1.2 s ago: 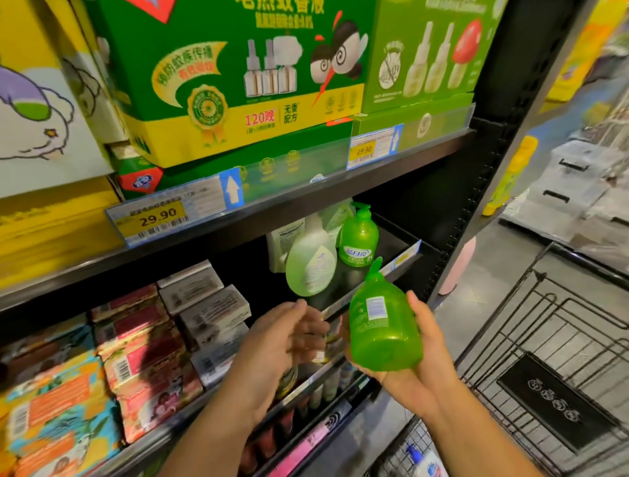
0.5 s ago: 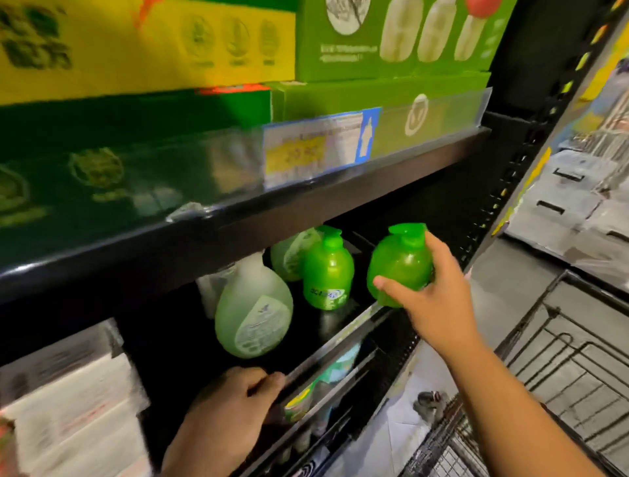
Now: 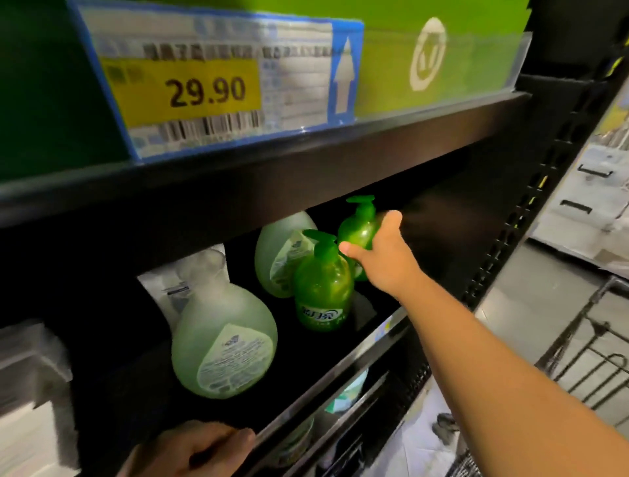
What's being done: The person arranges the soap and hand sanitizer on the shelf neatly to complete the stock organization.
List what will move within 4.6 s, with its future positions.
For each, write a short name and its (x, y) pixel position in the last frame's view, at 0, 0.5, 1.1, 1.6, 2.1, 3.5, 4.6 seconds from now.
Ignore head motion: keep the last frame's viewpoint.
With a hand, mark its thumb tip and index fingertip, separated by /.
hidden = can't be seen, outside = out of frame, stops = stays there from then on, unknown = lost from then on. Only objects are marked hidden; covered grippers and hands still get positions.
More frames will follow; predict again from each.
bright green pump soap bottle: (360, 236) (337, 228) stops
bright green pump soap bottle: (323, 285) (323, 285) (357, 283) (379, 255) stops
pale green translucent soap bottle: (223, 336) (223, 336) (224, 334) (225, 334) (197, 347) (303, 251) (294, 246)
pale green translucent soap bottle: (285, 256) (285, 256) (285, 256) (285, 256) (276, 262) (349, 292) (338, 281)
right hand: (340, 250)/(372, 225) (347, 249)/(351, 258) (339, 295)/(377, 259) (318, 278)/(332, 247) (258, 268)/(293, 237) (349, 299)/(362, 243) (315, 277)/(356, 221)

